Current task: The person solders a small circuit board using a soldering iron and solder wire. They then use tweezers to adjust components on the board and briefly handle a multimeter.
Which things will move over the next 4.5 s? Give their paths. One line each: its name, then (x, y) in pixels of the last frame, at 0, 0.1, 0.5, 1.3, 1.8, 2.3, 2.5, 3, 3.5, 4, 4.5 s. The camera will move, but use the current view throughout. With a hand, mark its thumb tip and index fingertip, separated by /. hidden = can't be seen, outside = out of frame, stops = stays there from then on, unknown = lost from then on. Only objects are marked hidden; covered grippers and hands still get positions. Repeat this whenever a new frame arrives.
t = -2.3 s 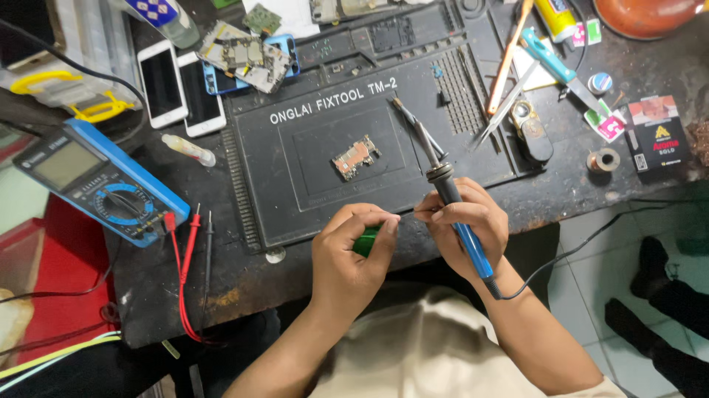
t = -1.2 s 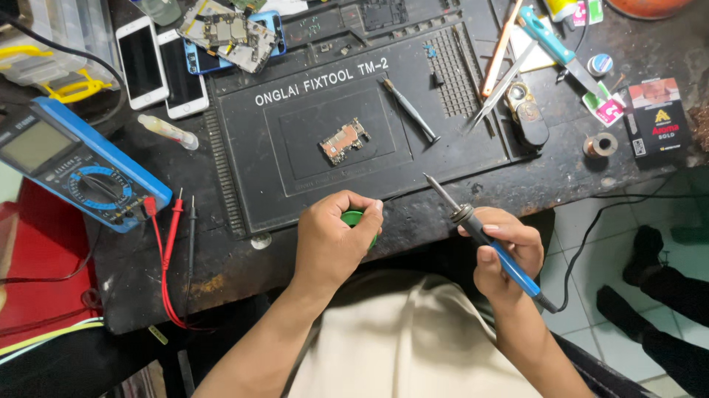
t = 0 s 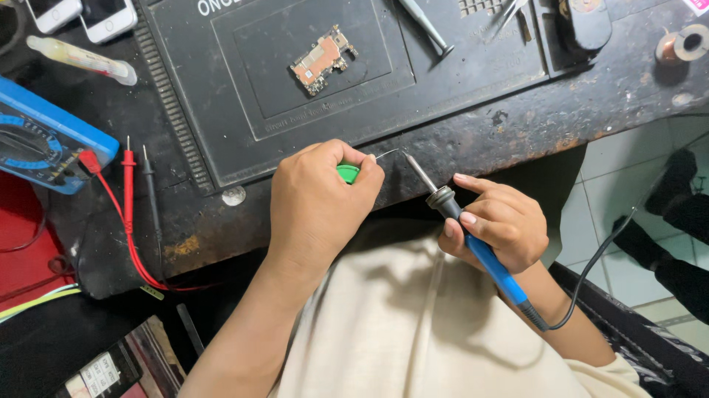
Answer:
blue-handled soldering iron: (462, 226) (460, 225) (456, 225) (450, 226) (449, 225) (448, 225) (447, 226) (448, 225) (454, 226) (490, 213) (517, 174)
green spool of solder wire: (346, 178) (345, 179) (346, 179) (346, 178) (346, 178) (347, 179) (347, 178) (345, 180) (230, 147) (172, 56) (187, 37)
left hand: (368, 161)/(362, 178) (367, 162)/(362, 176) (368, 163)/(363, 177) (366, 164)/(362, 179) (365, 163)/(361, 179) (367, 163)/(363, 179) (366, 162)/(362, 178) (366, 165)/(360, 180) (246, 98)/(249, 121) (137, 6)/(187, 7) (220, 48)/outside
right hand: (450, 222)/(468, 219) (448, 225)/(468, 220) (444, 227)/(464, 221) (437, 229)/(455, 222) (435, 227)/(455, 222) (434, 228)/(453, 221) (435, 228)/(450, 221) (436, 229)/(451, 221) (439, 233)/(457, 224) (471, 217)/(493, 211) (491, 186)/(530, 178)

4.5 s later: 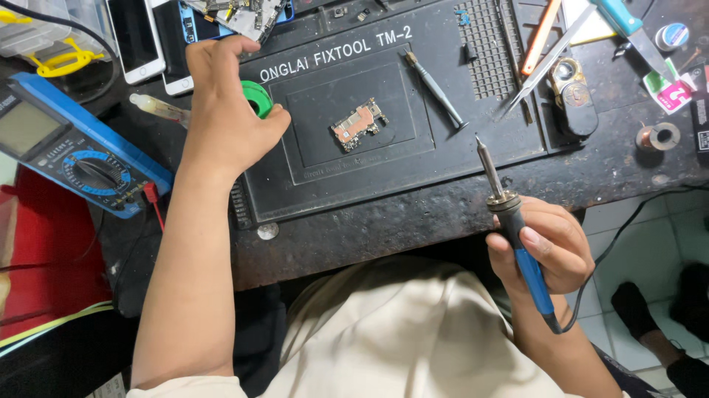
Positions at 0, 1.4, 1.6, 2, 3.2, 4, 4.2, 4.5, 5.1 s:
blue-handled soldering iron: (517, 234) (456, 173) (441, 173) (441, 175) (478, 180) (463, 205) (462, 193) (476, 183) (477, 172)
left hand: (275, 111)/(256, 53) (345, 138)/(326, 102) (350, 142)/(332, 112) (357, 146)/(344, 118) (336, 120)/(327, 124) (344, 126)/(337, 96) (349, 126)/(336, 104) (359, 132)/(337, 113) (365, 157)/(332, 107)
right hand: (495, 242)/(528, 239) (437, 175)/(463, 166) (426, 177)/(443, 163) (425, 175)/(443, 162) (464, 174)/(487, 174) (447, 210)/(471, 197) (447, 194)/(471, 181) (455, 176)/(485, 175) (462, 190)/(480, 166)

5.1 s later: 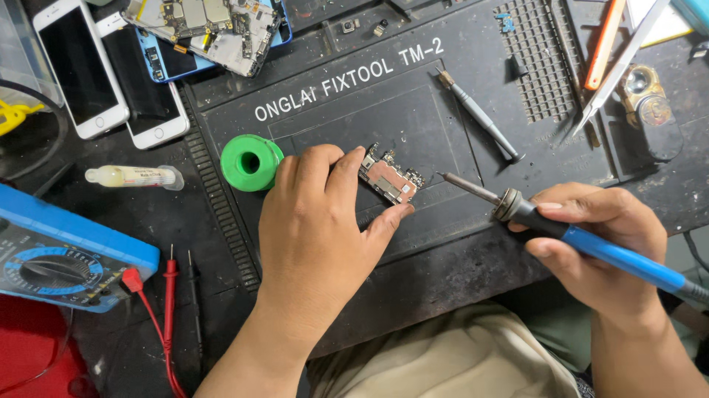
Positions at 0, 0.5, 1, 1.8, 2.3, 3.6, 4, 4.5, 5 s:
blue-handled soldering iron: (554, 224) (560, 210) (551, 212) (534, 211) stops
left hand: (404, 211)/(360, 157) (394, 205)/(364, 149) stops
right hand: (536, 247)/(555, 216) (538, 233)/(565, 199) (527, 217)/(561, 205) (509, 219)/(529, 204) (503, 216)/(527, 200) stops

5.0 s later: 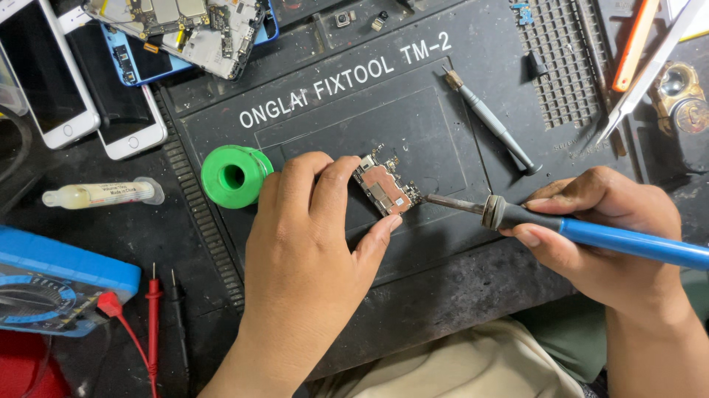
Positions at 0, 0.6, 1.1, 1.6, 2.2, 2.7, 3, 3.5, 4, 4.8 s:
blue-handled soldering iron: (549, 223) (550, 222) (564, 221) (631, 183) (582, 203) (559, 194) (556, 195) stops
right hand: (520, 228)/(543, 212) (522, 230)/(544, 213) (546, 217)/(573, 215) (637, 146)/(628, 193) (570, 187)/(582, 182) (542, 189)/(554, 179) (536, 191)/(546, 180) stops

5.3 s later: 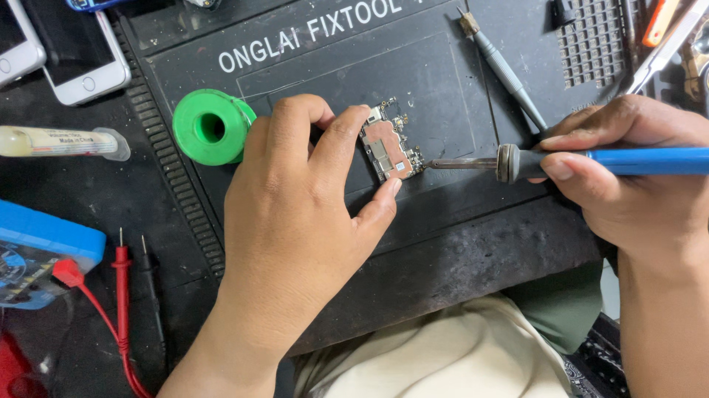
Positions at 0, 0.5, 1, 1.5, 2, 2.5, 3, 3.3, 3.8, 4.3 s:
right hand: (546, 152)/(560, 147) (547, 153)/(563, 148) (547, 153)/(566, 150) (560, 151)/(576, 149) (548, 149)/(561, 142) stops

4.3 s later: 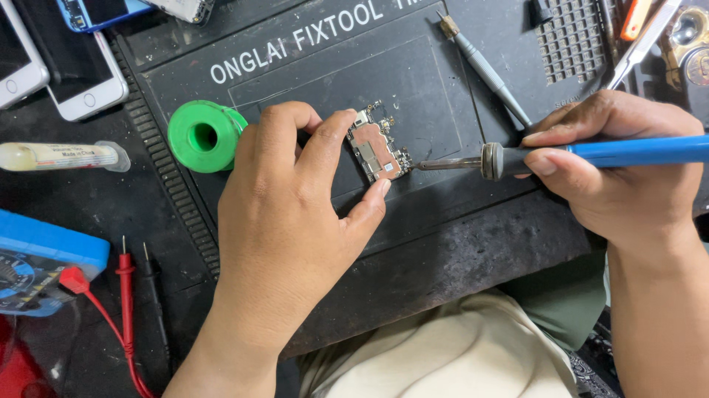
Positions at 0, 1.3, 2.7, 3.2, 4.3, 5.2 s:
blue-handled soldering iron: (552, 158) outside outside outside outside outside
green spool of solder wire: (206, 136) (206, 136) (200, 144) (318, 306) (322, 287) (378, 295)
left hand: (374, 182)/(348, 121) (408, 180)/(381, 121) (268, 145)/(168, 96) (375, 280)/(313, 218) (351, 278)/(292, 250) (394, 285)/(361, 258)
right hand: (530, 145)/(547, 140) outside outside outside outside outside

